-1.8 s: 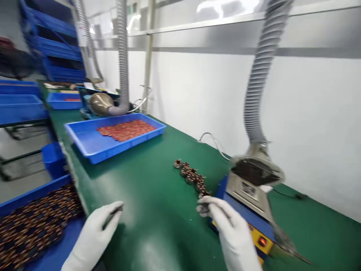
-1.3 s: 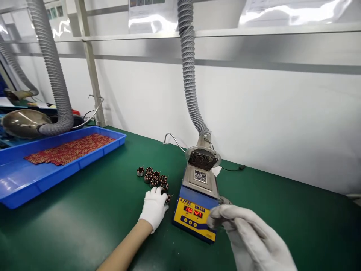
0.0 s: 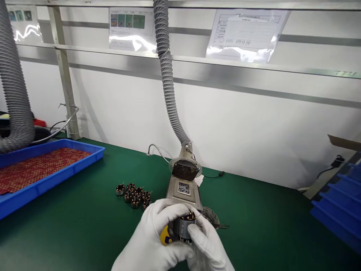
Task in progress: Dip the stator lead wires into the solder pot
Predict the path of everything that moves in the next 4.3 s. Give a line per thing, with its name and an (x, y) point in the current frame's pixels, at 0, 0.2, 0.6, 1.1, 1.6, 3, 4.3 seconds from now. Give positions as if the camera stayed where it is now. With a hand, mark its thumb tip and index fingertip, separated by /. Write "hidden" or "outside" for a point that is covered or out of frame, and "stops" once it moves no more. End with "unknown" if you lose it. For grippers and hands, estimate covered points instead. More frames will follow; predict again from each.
black stator with copper windings: (184, 227) (175, 231) (180, 227) (177, 232) (175, 232) (169, 232) (172, 226)
left hand: (186, 236)/(189, 210) (162, 203)/(167, 213) (182, 244)/(185, 213) (175, 228)/(181, 221) (169, 226)/(173, 212) (165, 204)/(165, 211) (154, 197)/(152, 190)
right hand: (188, 224)/(178, 203) (184, 230)/(173, 207) (186, 220)/(175, 209) (181, 222)/(174, 207) (182, 225)/(174, 208) (179, 219)/(165, 213) (170, 232)/(177, 217)

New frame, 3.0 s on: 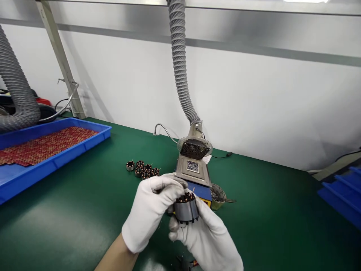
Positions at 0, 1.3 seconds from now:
left hand: (181, 182)/(181, 188) (169, 174)/(166, 167)
right hand: (196, 196)/(180, 189) (185, 206)/(194, 194)

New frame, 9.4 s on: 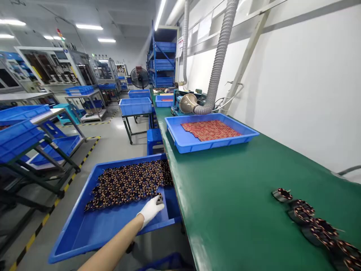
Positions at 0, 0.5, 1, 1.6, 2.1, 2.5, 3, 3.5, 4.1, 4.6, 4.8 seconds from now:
left hand: (166, 200)/(165, 199) (222, 215)/(218, 206) outside unknown

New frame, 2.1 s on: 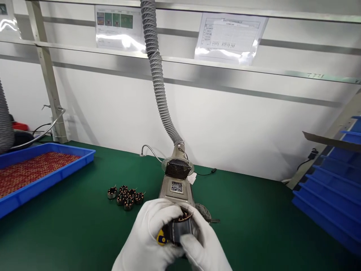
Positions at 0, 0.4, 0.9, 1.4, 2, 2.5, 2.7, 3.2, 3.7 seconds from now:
black stator with copper windings: (182, 227) (172, 230) (164, 233) (163, 233) (178, 224) (166, 236) (162, 232) (153, 231) (160, 228)
left hand: (185, 239)/(185, 213) (149, 199)/(154, 202) (149, 203)/(150, 209) (138, 203)/(137, 203) (148, 199)/(150, 196) (150, 199)/(153, 201) (166, 216)/(164, 214) (145, 194)/(147, 192) (145, 197)/(143, 190)
right hand: (190, 231)/(180, 203) (181, 230)/(168, 207) (174, 230)/(161, 211) (175, 233)/(165, 209) (192, 218)/(173, 207) (180, 222)/(161, 219) (175, 227)/(161, 212) (157, 234)/(165, 216) (165, 233)/(169, 215)

